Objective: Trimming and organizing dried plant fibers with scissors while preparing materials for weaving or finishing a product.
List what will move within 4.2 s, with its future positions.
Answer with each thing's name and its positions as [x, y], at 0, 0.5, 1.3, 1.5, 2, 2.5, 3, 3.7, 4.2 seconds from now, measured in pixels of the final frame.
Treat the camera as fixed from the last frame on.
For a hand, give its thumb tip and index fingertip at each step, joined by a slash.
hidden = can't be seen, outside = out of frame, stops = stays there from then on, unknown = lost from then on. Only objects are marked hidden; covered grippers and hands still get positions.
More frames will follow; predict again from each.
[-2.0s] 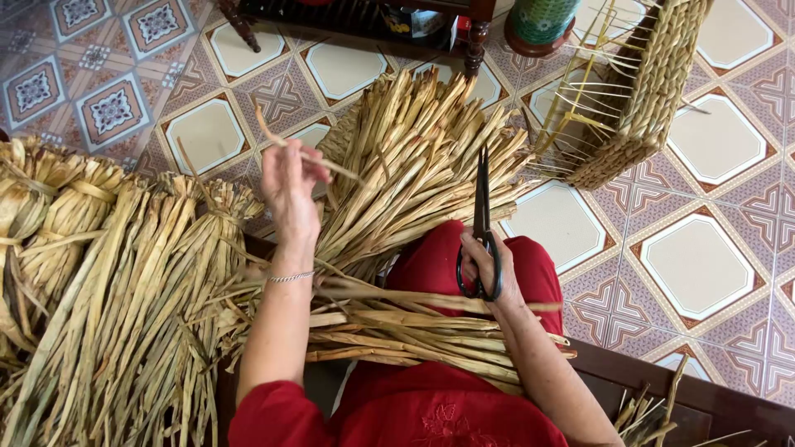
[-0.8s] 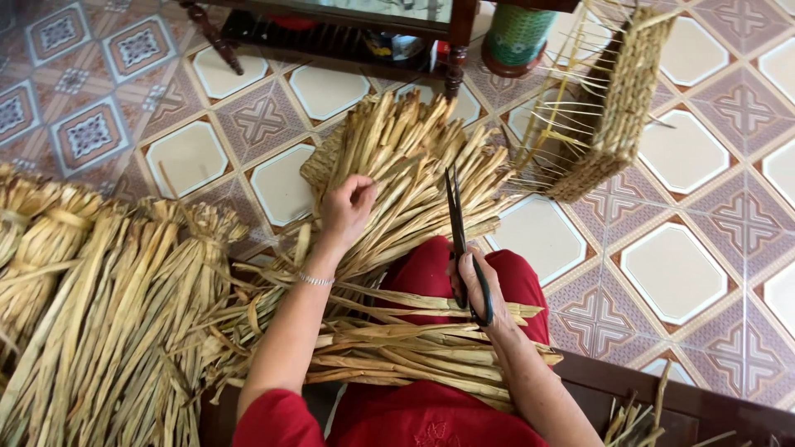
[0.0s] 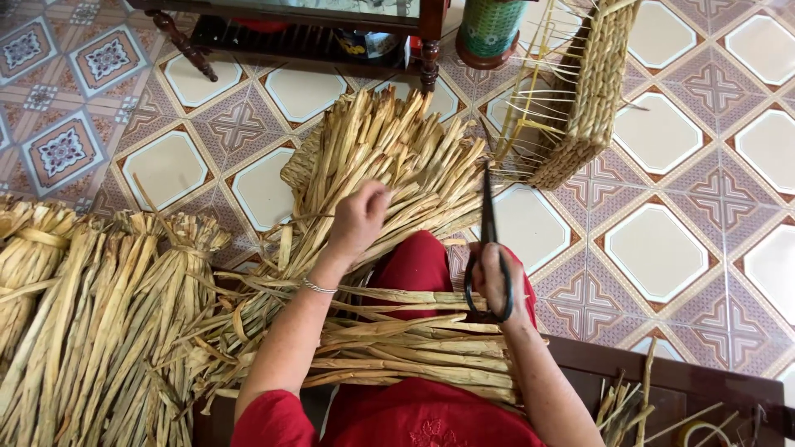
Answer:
black scissors: [489, 242] [497, 237] [459, 247] [452, 236] [458, 234] [455, 238] [457, 235] [496, 232] [457, 241]
handful of dried plant stalks: [388, 190] [197, 133] [358, 186] [380, 221] [399, 242] [406, 241] [405, 236] [325, 173] [353, 199]
left hand: [388, 193]/[388, 197] [192, 133]/[202, 130] [361, 191]/[357, 199] [384, 227]/[380, 229] [406, 247]/[403, 246] [421, 231]/[425, 236] [416, 231]/[417, 240] [333, 178]/[330, 183] [368, 193]/[366, 202]
right hand: [492, 243]/[474, 253] [505, 239]/[479, 242] [466, 247]/[452, 271] [458, 241]/[441, 237] [459, 240]/[446, 243] [454, 246]/[442, 253] [461, 241]/[443, 247] [509, 230]/[478, 237] [463, 240]/[445, 252]

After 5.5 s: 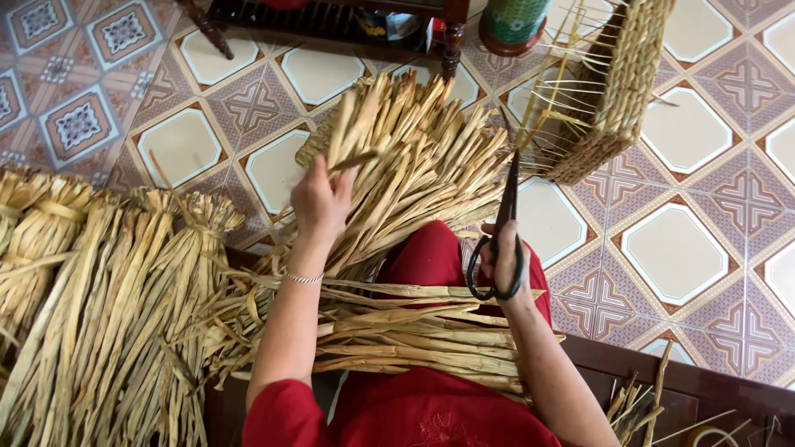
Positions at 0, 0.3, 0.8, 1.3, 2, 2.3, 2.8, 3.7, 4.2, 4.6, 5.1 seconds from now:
black scissors: [506, 221] [491, 227] [466, 228] [465, 225] [483, 228] [486, 229] [464, 238] [477, 236] [503, 233] [479, 235] [471, 231]
handful of dried plant stalks: [338, 168] [372, 180] [389, 206] [402, 238] [390, 208] [376, 183] [380, 204] [399, 226] [402, 212] [397, 208] [409, 228]
left hand: [353, 165]/[346, 167] [391, 183]/[376, 187] [412, 204]/[405, 206] [424, 234]/[419, 223] [408, 210]/[407, 214] [384, 187]/[376, 188] [401, 201]/[393, 203] [418, 221]/[419, 219] [415, 220]/[408, 218] [418, 212]/[404, 207] [429, 229]/[428, 226]
right hand: [513, 223]/[483, 231] [497, 227]/[473, 239] [472, 231]/[453, 237] [471, 232]/[450, 235] [487, 230]/[463, 241] [493, 229]/[467, 241] [472, 239]/[452, 249] [479, 240]/[458, 249] [510, 237]/[479, 243] [487, 238]/[464, 243] [470, 240]/[462, 242]

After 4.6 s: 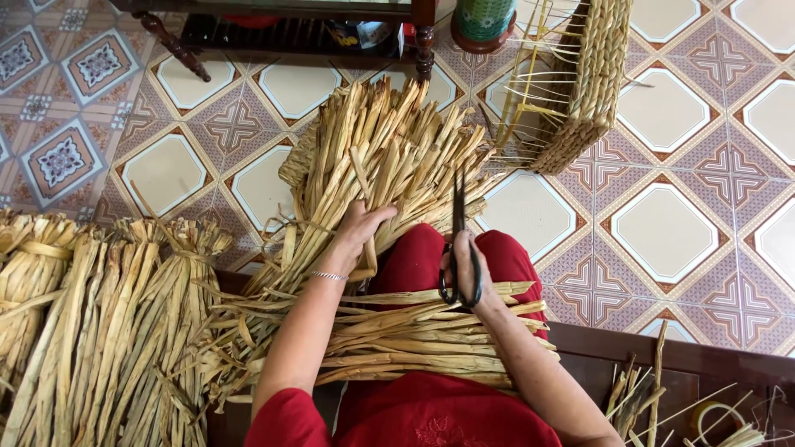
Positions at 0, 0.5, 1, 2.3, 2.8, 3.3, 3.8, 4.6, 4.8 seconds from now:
handful of dried plant stalks: [376, 211] [388, 230] [391, 230] [371, 200] [389, 235] [398, 232] [378, 224] [380, 214] [382, 221]
left hand: [397, 213]/[383, 210] [408, 229]/[408, 226] [412, 229]/[408, 218] [389, 198]/[384, 196] [409, 243]/[409, 229] [419, 229]/[418, 230] [399, 219]/[396, 215] [402, 215]/[394, 214] [405, 224]/[402, 218]
right hand: [465, 233]/[445, 239] [449, 236]/[443, 239] [444, 237]/[437, 240] [462, 235]/[444, 244] [459, 237]/[443, 244] [450, 237]/[443, 243] [459, 231]/[445, 242] [448, 233]/[438, 243] [444, 235]/[437, 241]

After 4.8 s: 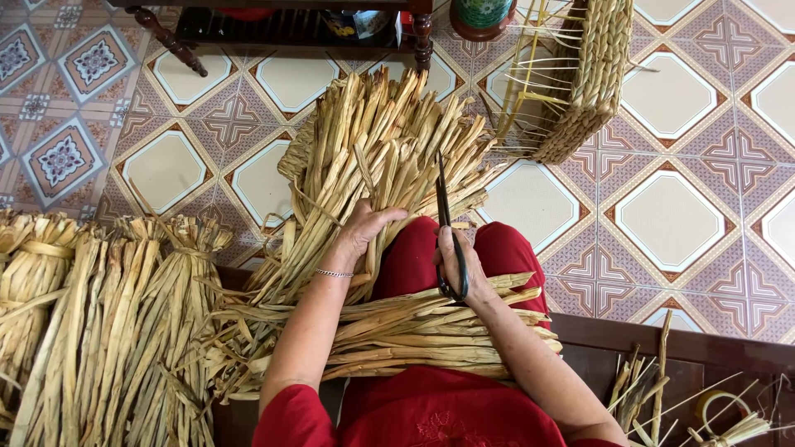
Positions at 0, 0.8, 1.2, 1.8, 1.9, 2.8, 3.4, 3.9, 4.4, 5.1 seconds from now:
black scissors: [445, 223] [466, 219] [475, 220] [443, 226] [439, 225] [482, 215] [464, 226] [441, 221] [445, 219] [435, 224]
handful of dried plant stalks: [383, 214] [371, 211] [376, 189] [373, 204] [376, 208] [365, 183] [340, 171] [355, 204] [376, 211] [383, 216]
left hand: [405, 217]/[402, 210] [391, 209]/[389, 201] [386, 195]/[384, 200] [394, 204]/[387, 199] [397, 208]/[392, 201] [385, 185]/[381, 192] [349, 187]/[349, 186] [377, 206]/[368, 198] [405, 211]/[397, 195] [402, 208]/[402, 201]
right hand: [444, 227]/[438, 233] [466, 222]/[447, 237] [479, 220]/[456, 234] [444, 228]/[436, 237] [441, 228]/[433, 236] [486, 218]/[463, 229] [466, 229]/[450, 242] [443, 223]/[431, 237] [440, 226]/[438, 230] [431, 231]/[437, 228]

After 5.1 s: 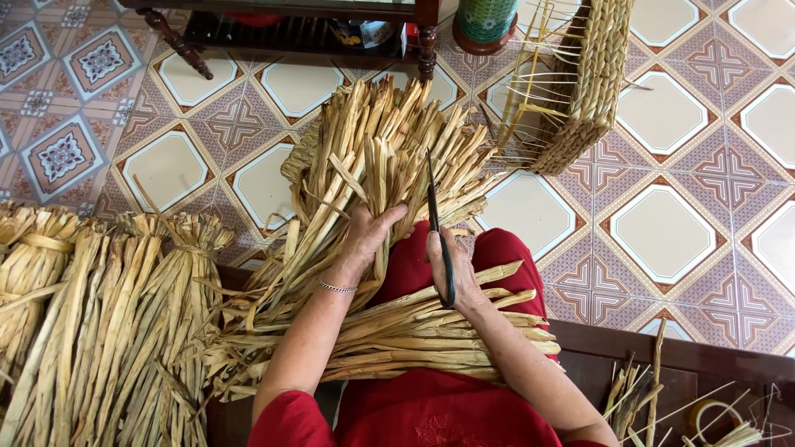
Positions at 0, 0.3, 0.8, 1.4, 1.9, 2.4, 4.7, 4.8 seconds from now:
black scissors: [436, 226] [435, 228] [474, 219] [470, 230] [444, 223] [447, 221] [410, 219] [438, 222]
handful of dried plant stalks: [385, 217] [386, 218] [370, 209] [378, 193] [378, 208] [388, 217] hidden hidden
left hand: [404, 210]/[404, 203] [404, 212]/[402, 205] [393, 205]/[389, 200] [386, 203]/[385, 205] [398, 212]/[386, 206] [413, 220]/[409, 217] unknown
right hand: [433, 233]/[437, 230] [431, 234]/[428, 245] [476, 223]/[455, 236] [468, 232]/[454, 246] [446, 227]/[435, 238] [442, 226]/[437, 239] [404, 239]/[405, 216] [436, 245]/[430, 225]

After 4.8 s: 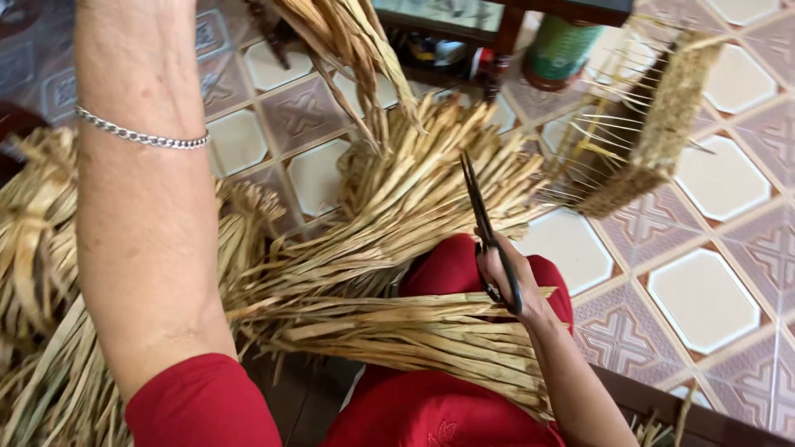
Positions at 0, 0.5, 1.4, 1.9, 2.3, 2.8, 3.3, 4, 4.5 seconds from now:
black scissors: [486, 232] [558, 252] [617, 298] [587, 262] [615, 291] [595, 305] [612, 299] [652, 334] [602, 302]
handful of dried plant stalks: hidden hidden [448, 39] [447, 87] [425, 70] [449, 63] [510, 44] [498, 16] [538, 31]
right hand: [482, 252]/[476, 235] [533, 289]/[581, 249] [593, 329]/[635, 301] [565, 297]/[613, 260] [594, 315]/[624, 284] [580, 349]/[612, 299] [595, 334]/[621, 303] [631, 361]/[664, 331] [577, 341]/[621, 303]

